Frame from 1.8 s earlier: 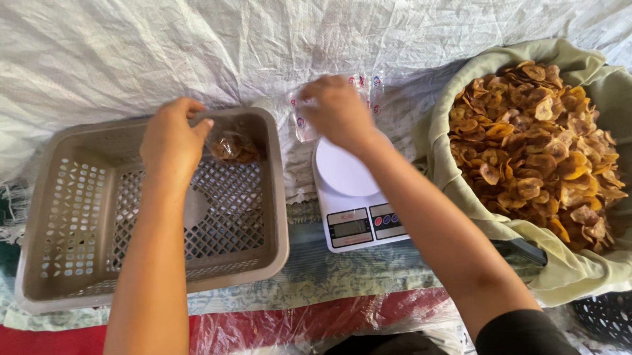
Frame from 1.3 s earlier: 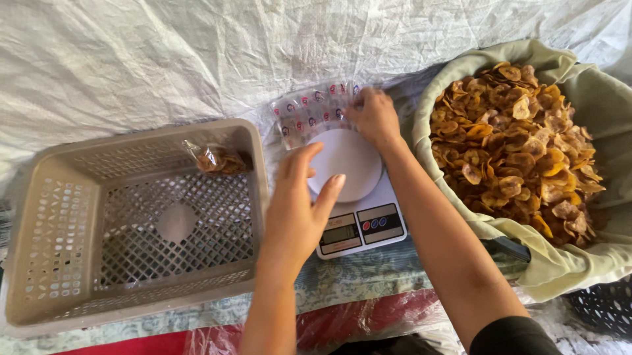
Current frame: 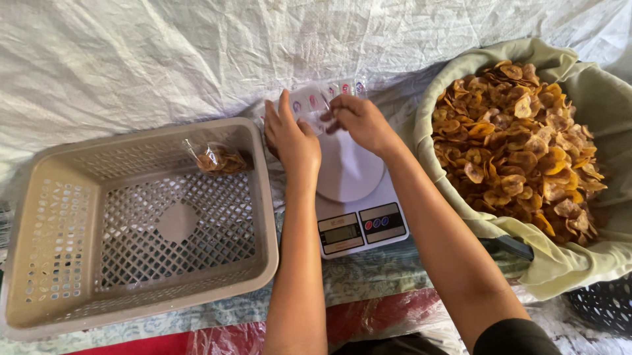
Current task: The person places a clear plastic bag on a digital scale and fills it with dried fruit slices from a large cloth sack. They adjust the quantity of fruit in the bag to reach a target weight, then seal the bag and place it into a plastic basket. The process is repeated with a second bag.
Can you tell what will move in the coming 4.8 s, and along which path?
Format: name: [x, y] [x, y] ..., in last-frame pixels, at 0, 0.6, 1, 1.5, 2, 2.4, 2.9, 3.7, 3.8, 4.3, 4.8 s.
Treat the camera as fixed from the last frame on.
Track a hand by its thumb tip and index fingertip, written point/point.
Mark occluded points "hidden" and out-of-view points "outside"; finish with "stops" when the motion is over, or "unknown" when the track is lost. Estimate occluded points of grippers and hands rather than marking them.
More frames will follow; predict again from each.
small clear plastic bag: hidden [321, 117] [349, 93] [389, 73] [353, 123] [349, 151] [357, 162] [356, 167] [354, 167] [349, 156] [355, 156]
left hand: [301, 121]/[284, 90] [309, 122]/[305, 110] [299, 127]/[293, 106] [303, 122]/[286, 94] [309, 120]/[301, 98] [333, 133]/[340, 129] [340, 141]/[340, 129] [342, 144]/[343, 140] [344, 143]/[345, 148] [333, 140]/[315, 127] [340, 144]/[331, 127]
right hand: [338, 112]/[328, 110] [334, 113]/[337, 105] [377, 79]/[377, 71] [418, 63]/[416, 43] [371, 115]/[373, 94] [363, 124]/[360, 109] [361, 125]/[363, 131] [355, 138]/[355, 115] [355, 139]/[353, 119] [383, 113]/[390, 108] [358, 135]/[363, 128]

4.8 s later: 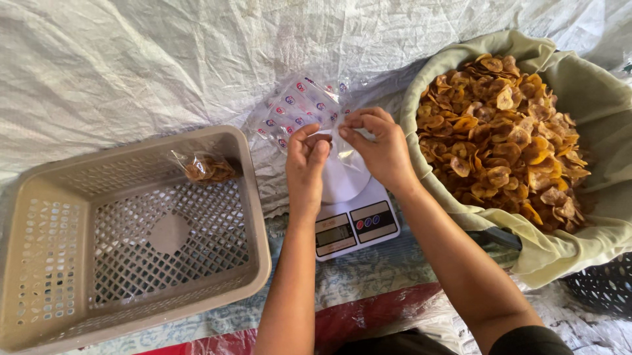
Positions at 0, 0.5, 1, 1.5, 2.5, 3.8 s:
small clear plastic bag: [341, 155] [334, 154] [343, 141] [342, 135] [339, 142] [330, 138]
left hand: [325, 144]/[315, 128] [324, 142]/[319, 137] [361, 186]/[314, 113] [354, 150]/[331, 114] [326, 148]/[325, 135] [316, 143]/[312, 137]
right hand: [343, 134]/[347, 127] [335, 143]/[337, 121] [354, 120]/[359, 108] [358, 129]/[357, 98] [350, 121]/[350, 118] [502, 93]/[498, 84]

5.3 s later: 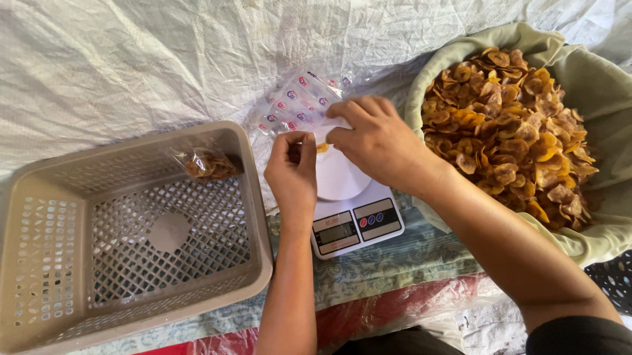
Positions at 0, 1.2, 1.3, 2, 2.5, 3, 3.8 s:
small clear plastic bag: [328, 149] [340, 148] [340, 147] [338, 139] [345, 146] [341, 147] [341, 143]
dried fruit slice: [322, 148] [358, 146] [355, 144] [335, 144] hidden hidden hidden
dried fruit slice: hidden hidden hidden [465, 108] [360, 111] [348, 133] [344, 151]
left hand: [311, 135]/[309, 138] [324, 142]/[323, 143] [322, 142]/[319, 142] [325, 130]/[323, 131] [333, 135]/[331, 137] [328, 133]/[326, 136] [328, 136]/[327, 136]
right hand: [343, 148]/[336, 138] [365, 145]/[359, 138] [382, 126]/[366, 121] [477, 109]/[478, 96] [373, 116]/[363, 106] [361, 131]/[355, 121] [486, 77]/[491, 70]

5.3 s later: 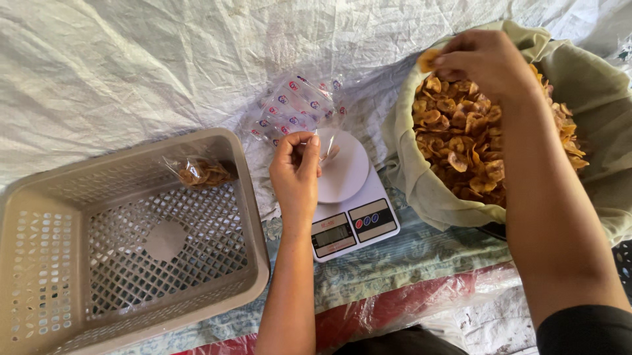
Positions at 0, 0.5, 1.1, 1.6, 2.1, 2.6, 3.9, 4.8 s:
dried fruit slice: [429, 61] [327, 123] [328, 154] [327, 150] [334, 155] hidden hidden hidden
dried fruit slice: hidden hidden hidden hidden hidden [430, 68] [324, 151] [323, 155]
left hand: [315, 140]/[314, 139] [313, 140]/[313, 142] [314, 138]/[315, 139] [310, 140]/[311, 137] [319, 143]/[318, 141] [312, 143]/[311, 140] [301, 142]/[303, 140] [302, 142]/[305, 139]
right hand: [442, 56]/[442, 53] [342, 132]/[337, 123] [343, 154]/[333, 152] [448, 33]/[449, 26] [453, 77]/[457, 66] [443, 70]/[442, 60] [378, 98]/[367, 89] [471, 77]/[470, 67]

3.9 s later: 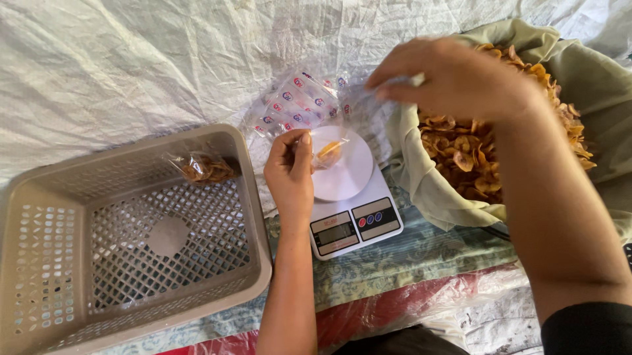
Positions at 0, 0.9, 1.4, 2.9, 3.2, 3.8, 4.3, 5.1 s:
dried fruit slice: hidden hidden [465, 92] [318, 133] [326, 154] hidden hidden hidden
right hand: [386, 96]/[373, 87] [476, 76]/[474, 67] [476, 100]/[465, 76] [325, 133]/[312, 123] [336, 138]/[298, 118] [332, 121]/[312, 86] [484, 73]/[498, 77] [464, 78]/[461, 70]

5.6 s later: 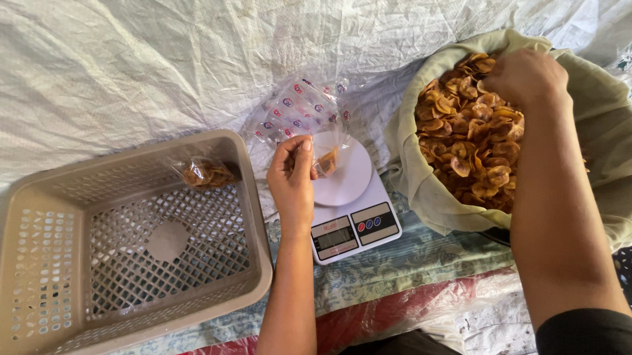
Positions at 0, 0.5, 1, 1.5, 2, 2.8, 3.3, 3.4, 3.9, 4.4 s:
dried fruit slice: [453, 86] [458, 82] [323, 161] hidden hidden hidden hidden hidden hidden hidden
dried fruit slice: hidden hidden hidden hidden [471, 112] [323, 147] [321, 154] hidden hidden hidden
dried fruit slice: hidden hidden hidden hidden hidden hidden hidden hidden [472, 115] [417, 105]
right hand: [477, 88]/[490, 84] [465, 80]/[476, 67] [322, 154]/[324, 148] [475, 84]/[475, 81] [473, 104]/[476, 101] [328, 141]/[326, 138] [395, 88]/[390, 77] [426, 84]/[424, 76] [468, 107]/[464, 98] [430, 95]/[420, 79]

